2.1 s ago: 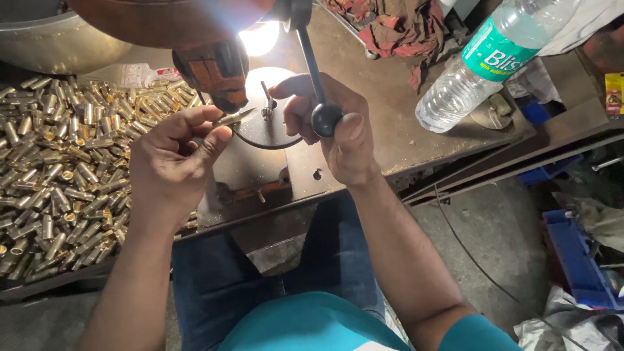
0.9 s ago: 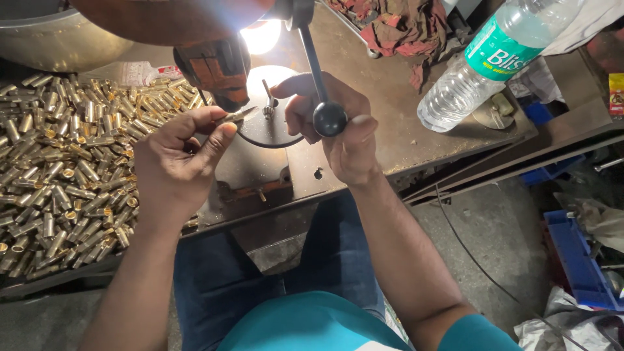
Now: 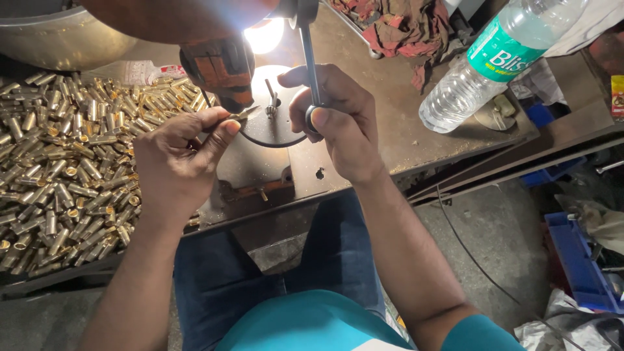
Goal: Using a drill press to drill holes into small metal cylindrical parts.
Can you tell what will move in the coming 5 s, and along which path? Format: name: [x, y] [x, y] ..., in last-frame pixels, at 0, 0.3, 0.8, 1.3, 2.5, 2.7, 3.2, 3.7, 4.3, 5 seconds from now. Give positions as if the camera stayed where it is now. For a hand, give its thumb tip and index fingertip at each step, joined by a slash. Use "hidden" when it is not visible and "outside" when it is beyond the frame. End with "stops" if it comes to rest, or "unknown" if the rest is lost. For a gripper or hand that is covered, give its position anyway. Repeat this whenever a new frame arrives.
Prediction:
left hand: [234, 123]/[222, 111] [234, 124]/[222, 112] [235, 124]/[225, 111] [197, 154]/[189, 146] [208, 153]/[214, 142] [208, 153]/[214, 142] [208, 147]/[210, 131] [205, 147]/[208, 132] [209, 144]/[202, 130] [207, 145]/[200, 138]
right hand: [318, 111]/[292, 86] [317, 109]/[290, 81] [370, 122]/[289, 84] [372, 122]/[291, 83] [365, 118]/[289, 82] stops

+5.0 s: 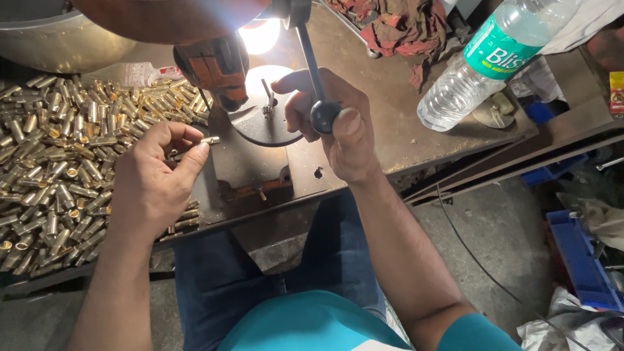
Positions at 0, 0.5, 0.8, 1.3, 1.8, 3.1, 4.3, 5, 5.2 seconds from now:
small brass cylindrical part: [208, 141] [209, 140] [209, 139] [210, 138] [211, 128] [204, 136] [181, 226] [188, 169] [172, 181]
left hand: [205, 147]/[198, 141] [209, 146]/[201, 133] [206, 144]/[201, 131] [208, 144]/[203, 132] [209, 134]/[205, 120] [205, 141]/[197, 127] [163, 222]/[196, 158] [171, 160]/[221, 130] [156, 178]/[205, 133]
right hand: [359, 119]/[285, 86] [360, 120]/[285, 87] [384, 133]/[286, 88] [382, 125]/[286, 87] [384, 135]/[288, 88] [375, 129]/[287, 89] [221, 172]/[219, 159] [229, 128]/[225, 142] [214, 131]/[210, 141]

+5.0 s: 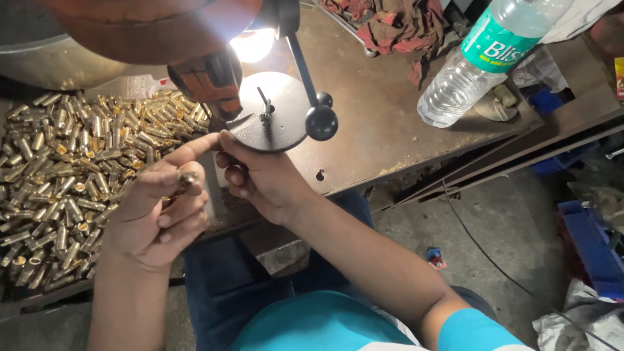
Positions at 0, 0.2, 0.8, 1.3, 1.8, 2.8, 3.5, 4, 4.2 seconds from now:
small brass cylindrical part: [187, 179] [172, 192] [180, 199] [186, 188] [181, 195] [182, 199] [180, 184] [187, 191] [190, 195]
left hand: [169, 172]/[220, 138] [154, 191]/[203, 142] [168, 201]/[206, 144] [173, 186]/[212, 135] [170, 194]/[208, 138] [170, 200]/[206, 139] [165, 179]/[215, 130] [175, 189]/[215, 133] [179, 193]/[220, 135]
right hand: [226, 136]/[223, 150] [212, 139]/[209, 150] [224, 136]/[218, 151] [231, 124]/[218, 147] [222, 132]/[217, 145] [221, 135]/[205, 143] [212, 143]/[202, 141] stops

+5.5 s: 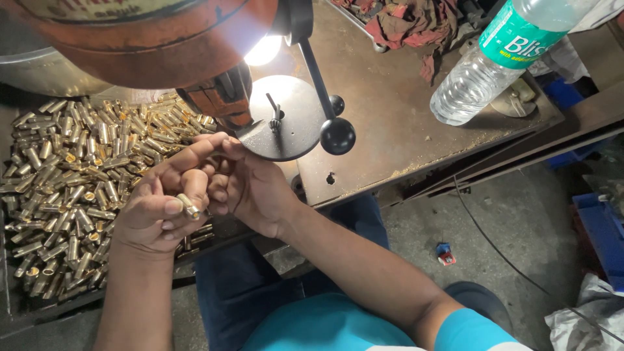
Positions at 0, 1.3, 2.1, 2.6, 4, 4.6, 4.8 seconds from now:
small brass cylindrical part: [187, 206] [179, 236] [353, 197] hidden hidden hidden hidden
left hand: [177, 205]/[221, 142] [162, 240]/[212, 149] [343, 195]/[353, 143] [360, 105]/[355, 102] [350, 121]/[350, 108] [352, 125]/[342, 114] [348, 127]/[342, 114]
right hand: [230, 140]/[199, 144] [220, 161]/[197, 153] [358, 142]/[342, 145] [322, 64]/[311, 72] [327, 57]/[317, 80] [318, 97]/[325, 96] [315, 98]/[324, 95]

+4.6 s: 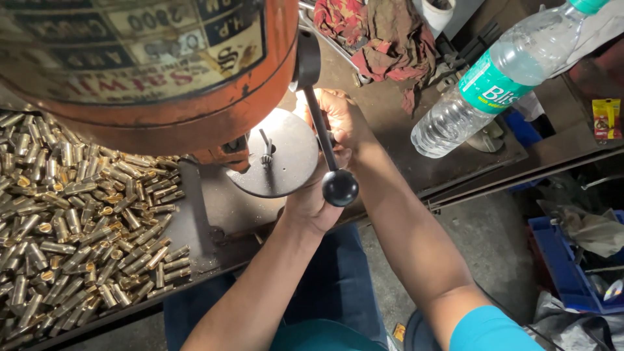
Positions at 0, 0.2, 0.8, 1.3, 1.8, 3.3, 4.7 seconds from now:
drill press feed lever with black knob: [325, 141] [325, 141] [325, 141] [325, 141] [325, 141] [325, 141] [377, 92]
small brass cylindrical part: hidden hidden hidden hidden [360, 236] hidden [241, 150]
left hand: [341, 155]/[331, 142] [337, 156]/[331, 143] [345, 159]/[330, 140] [343, 154]/[335, 139] [353, 240]/[359, 185] [160, 235]/[151, 199] [237, 159]/[226, 142]
right hand: [306, 124]/[314, 123] [304, 125]/[312, 123] [306, 95]/[307, 118] [322, 81]/[316, 111] [298, 120]/[286, 97] [367, 71]/[367, 70] [346, 154]/[334, 134]

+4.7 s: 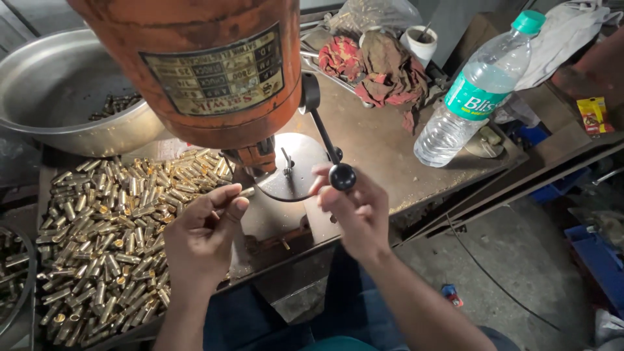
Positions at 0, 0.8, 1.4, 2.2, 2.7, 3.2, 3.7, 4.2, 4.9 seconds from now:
small brass cylindrical part: [245, 193] [259, 182] [261, 183] [243, 182] [197, 180] hidden hidden hidden hidden
left hand: [241, 201]/[233, 187] [256, 188]/[247, 178] [257, 187]/[250, 179] [242, 194]/[236, 182] [207, 173]/[200, 164] [201, 186]/[206, 179] [205, 186]/[215, 181] [230, 197]/[224, 194] [238, 198]/[234, 184]
right hand: [322, 190]/[316, 174] [346, 172]/[311, 143] [328, 170]/[312, 144] [376, 189]/[307, 157] [376, 188]/[310, 157] [376, 190]/[312, 159] [372, 188]/[311, 158] [379, 195]/[308, 159] [375, 192]/[306, 156]

